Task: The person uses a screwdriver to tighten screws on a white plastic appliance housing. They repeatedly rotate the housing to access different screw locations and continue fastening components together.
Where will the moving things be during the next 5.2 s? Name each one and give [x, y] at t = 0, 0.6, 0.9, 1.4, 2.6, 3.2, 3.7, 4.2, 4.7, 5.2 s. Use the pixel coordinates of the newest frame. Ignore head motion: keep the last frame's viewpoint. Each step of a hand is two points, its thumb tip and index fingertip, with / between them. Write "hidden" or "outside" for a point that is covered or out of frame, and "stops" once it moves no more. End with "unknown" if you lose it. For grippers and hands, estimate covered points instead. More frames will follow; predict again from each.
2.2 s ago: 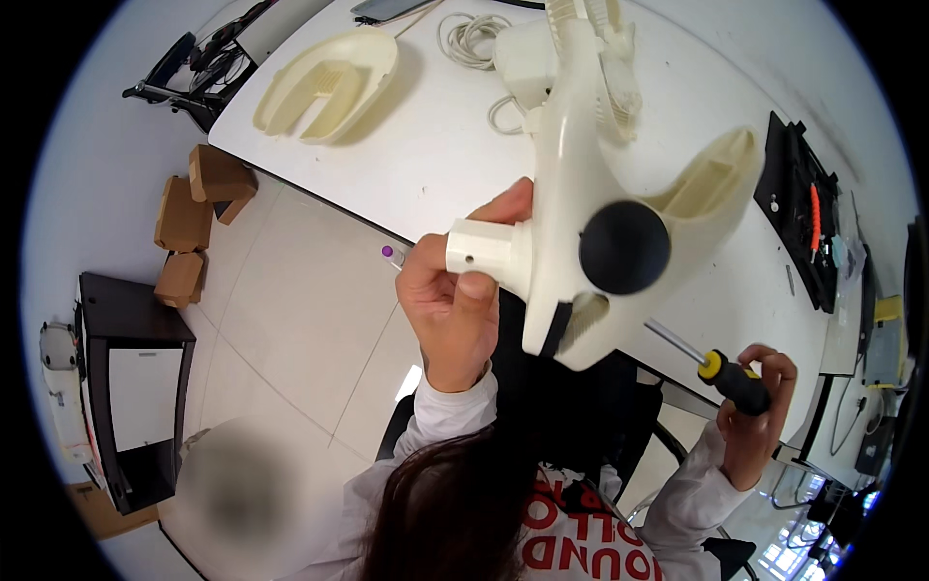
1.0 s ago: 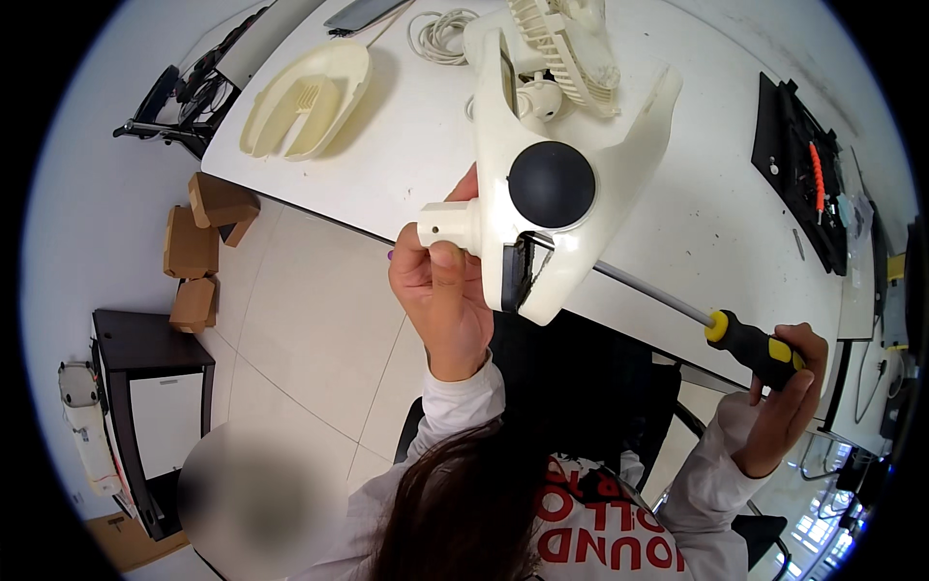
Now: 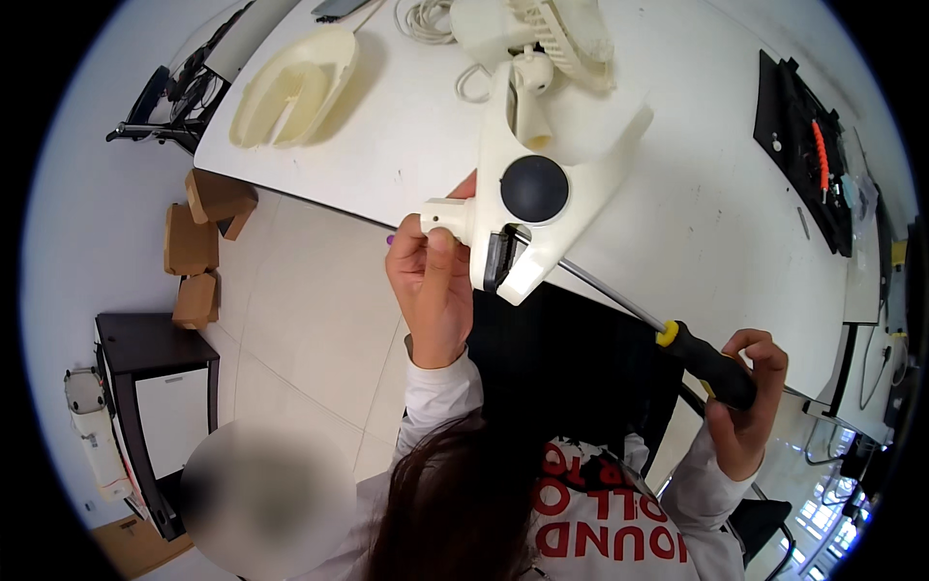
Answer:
white plastic fan clamp base: [537, 186] [534, 232] [517, 244] stops
black and yellow screwdriver: [666, 334] [640, 346] [631, 354] [633, 355] [639, 341] [645, 332] [649, 324] [653, 325] [656, 325] [659, 318]
left hand: [436, 237]/[455, 199] [462, 270]/[464, 261] [455, 282]/[459, 271] [453, 283]/[456, 274] [445, 291]/[458, 274] [449, 291]/[459, 274] [446, 288]/[460, 277] [447, 292]/[460, 278] [452, 295]/[462, 276] [463, 296]/[467, 289]
right hand: [718, 408]/[749, 349] [699, 391]/[705, 361] [681, 404]/[700, 373] [680, 403]/[700, 372] [709, 381]/[720, 349] [707, 368]/[726, 333] [735, 352]/[732, 310] [743, 351]/[742, 311] [751, 347]/[735, 314] [752, 333]/[740, 303]

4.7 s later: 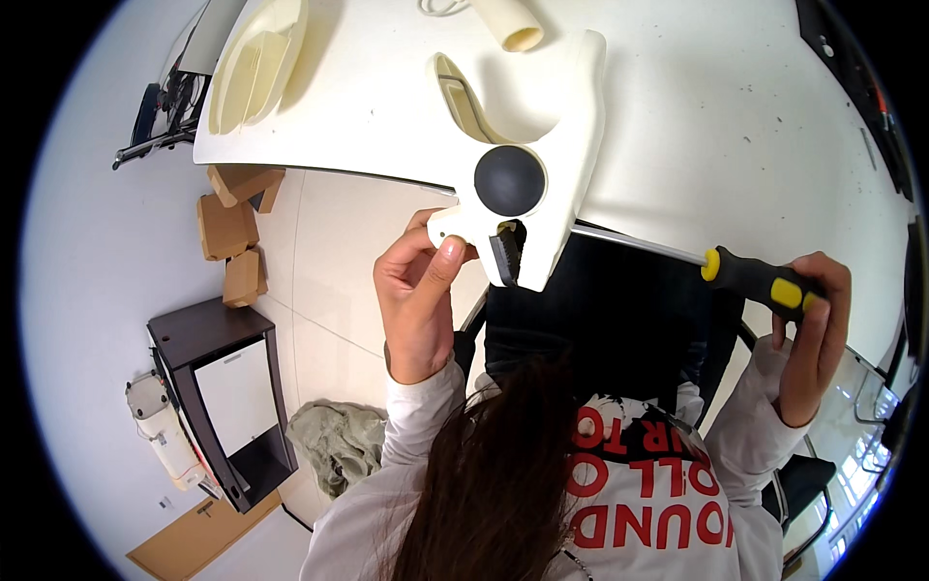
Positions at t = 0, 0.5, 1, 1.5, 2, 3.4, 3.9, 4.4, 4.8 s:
white plastic fan clamp base: [517, 173] [509, 172] [496, 165] [498, 157] [507, 152] [366, 44] [440, 152] [453, 246] [426, 300]
black and yellow screwdriver: [710, 264] [713, 255] [699, 259] [706, 244] [710, 243] [628, 276] [643, 312] [642, 345] [640, 374]
left hand: [446, 245]/[460, 218] [457, 245]/[466, 234] [436, 243]/[453, 222] [452, 235]/[464, 225] [451, 232]/[462, 223] [223, 139]/[239, 78] [230, 170]/[244, 87] [232, 209]/[246, 105] [251, 213]/[269, 108]
right hand: [824, 308]/[805, 256] [826, 287]/[810, 241] [811, 298]/[803, 253] [817, 295]/[817, 231] [810, 281]/[815, 229] [670, 371]/[724, 331] [667, 372]/[701, 367] [652, 405]/[678, 355] [675, 418]/[702, 385]

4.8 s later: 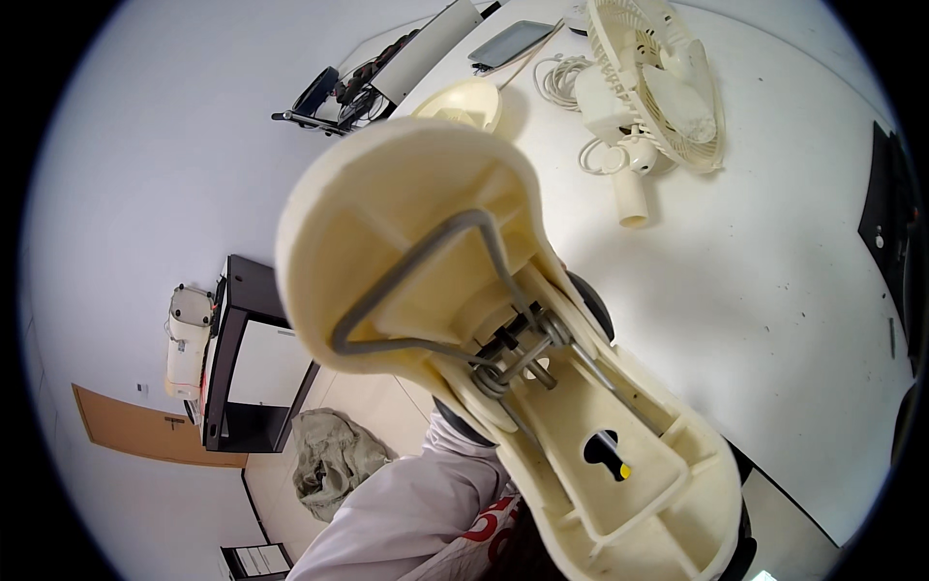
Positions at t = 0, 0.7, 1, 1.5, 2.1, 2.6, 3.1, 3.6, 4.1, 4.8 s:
white plastic fan clamp base: [520, 356] [533, 364] [513, 350] [558, 354] [557, 362] [580, 331] [569, 344] [587, 332] [580, 328] [740, 309]
black and yellow screwdriver: [624, 472] [627, 480] [637, 472] [652, 461] [644, 462] [653, 518] [648, 494] [642, 469] [641, 462] [762, 469]
left hand: [452, 262]/[480, 205] [462, 274]/[488, 225] [459, 278]/[484, 235] [459, 284]/[485, 249] [454, 293]/[479, 266] [462, 296]/[487, 274] [462, 294]/[491, 276] [474, 288]/[502, 277] [480, 292]/[502, 284] [642, 297]/[648, 295]
right hand: [636, 517]/[663, 493] [631, 532]/[682, 508] [645, 517]/[687, 495] [638, 518]/[674, 487] [646, 526]/[690, 475] [640, 514]/[690, 487] [648, 537]/[674, 486] [637, 526]/[677, 485] [633, 516]/[687, 475] [776, 508]/[765, 486]

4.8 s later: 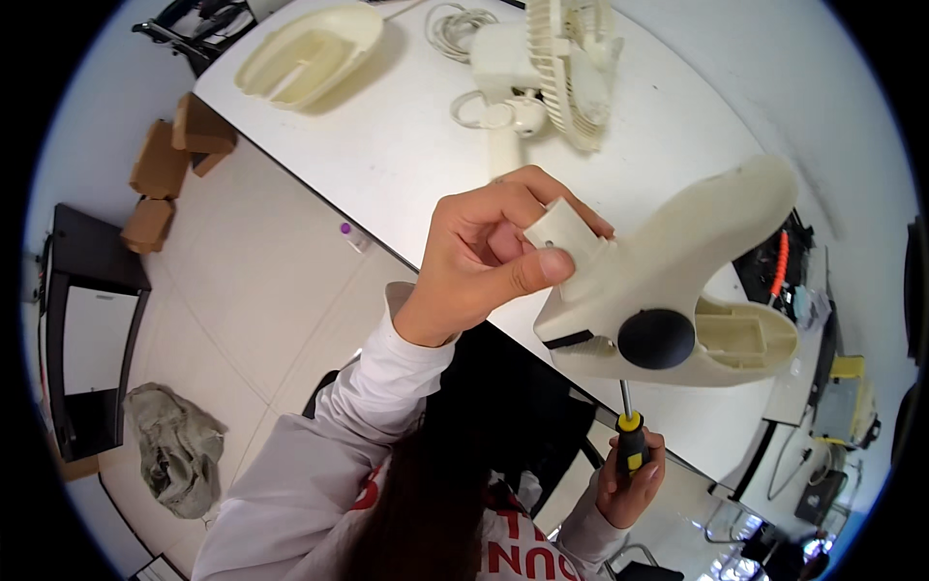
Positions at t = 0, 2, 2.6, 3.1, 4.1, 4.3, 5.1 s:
white plastic fan clamp base: [660, 290] [615, 208] [609, 211] [592, 183] [579, 175] [576, 174] [585, 193]
black and yellow screwdriver: [630, 421] [696, 396] [659, 391] [645, 387] [616, 389] [609, 387] [655, 411]
left hand: [568, 269]/[549, 263] [524, 204]/[554, 204] [519, 197]/[546, 205] [512, 198]/[541, 186] [510, 206]/[544, 187] [512, 207]/[545, 186] [485, 210]/[522, 194]
right hand: [655, 454]/[635, 435] [695, 538]/[774, 477] [642, 547]/[729, 492] [611, 557]/[726, 492] [560, 569]/[686, 569] [541, 556]/[663, 557] outside/[737, 501]

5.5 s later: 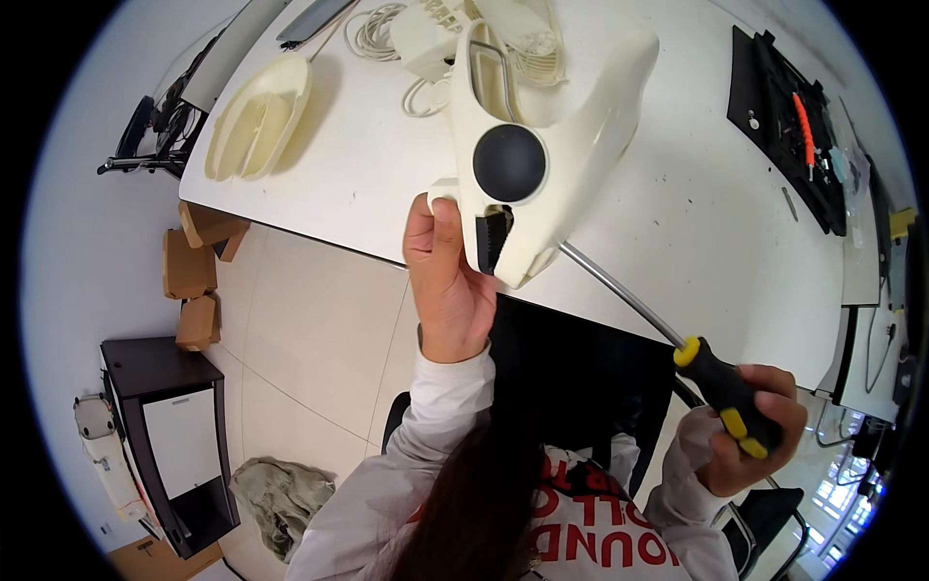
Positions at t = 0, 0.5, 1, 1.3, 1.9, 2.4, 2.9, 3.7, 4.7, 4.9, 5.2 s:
white plastic fan clamp base: [531, 157] [582, 219] [598, 218] [595, 217] [608, 222] [632, 135] [601, 168] [589, 175] [592, 166] [564, 143] [504, 170]
black and yellow screwdriver: [687, 352] [675, 356] [672, 354] [675, 352] [687, 357] [764, 267] [723, 285] [709, 297] [742, 268] [755, 284] [664, 322]
left hand: [428, 211]/[461, 184] [510, 251]/[509, 240] [540, 249]/[527, 223] [552, 253]/[534, 228] [585, 192]/[557, 176] [639, 45]/[602, 81] [604, 64]/[573, 104] [590, 89]/[574, 112] [564, 74]/[561, 105] [481, 64]/[503, 73] [426, 119]/[436, 111]
right hand: [704, 428]/[759, 394] [678, 393]/[695, 353] [673, 387]/[691, 351] [674, 389]/[695, 351] [690, 406]/[710, 354] [790, 328]/[790, 264] [735, 340]/[748, 272] [724, 351]/[734, 287] [784, 334]/[789, 270] [791, 441]/[857, 359] [713, 503]/[834, 440]

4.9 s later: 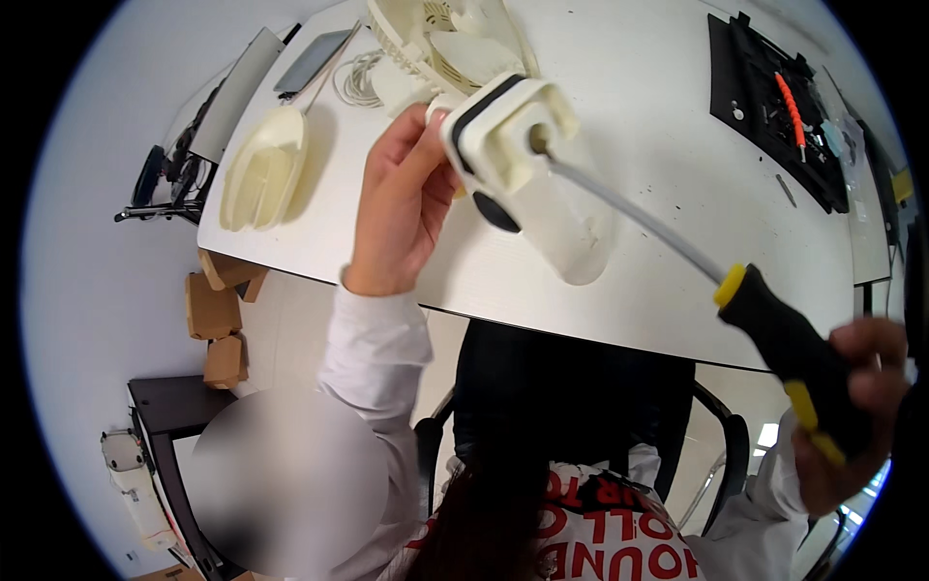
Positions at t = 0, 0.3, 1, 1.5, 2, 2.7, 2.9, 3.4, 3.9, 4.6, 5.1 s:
white plastic fan clamp base: [528, 174] [483, 206] [493, 210] [497, 209] [504, 209] [509, 208] [510, 200] [502, 208] [496, 205] [497, 209] [490, 203]
black and yellow screwdriver: [730, 286] [615, 342] [638, 313] [647, 311] [654, 317] [666, 310] [658, 307] [644, 321] [640, 305] [641, 312] [625, 304]
left hand: [439, 113]/[461, 117] [404, 167]/[413, 158] [415, 175]/[423, 153] [408, 177]/[422, 154] [407, 174]/[429, 163] [397, 179]/[422, 155] [409, 171]/[431, 156] [404, 173]/[430, 146] [400, 175]/[427, 149] [400, 173]/[427, 140] [397, 173]/[421, 145]
right hand: [788, 442]/[848, 351] [687, 515]/[806, 452] [743, 544]/[820, 408] [753, 492]/[817, 364] [758, 472]/[803, 370] [770, 448]/[795, 361] [769, 469]/[786, 362] [717, 473]/[837, 357] [741, 436]/[809, 332] [724, 460]/[775, 361] [693, 435]/[740, 374]

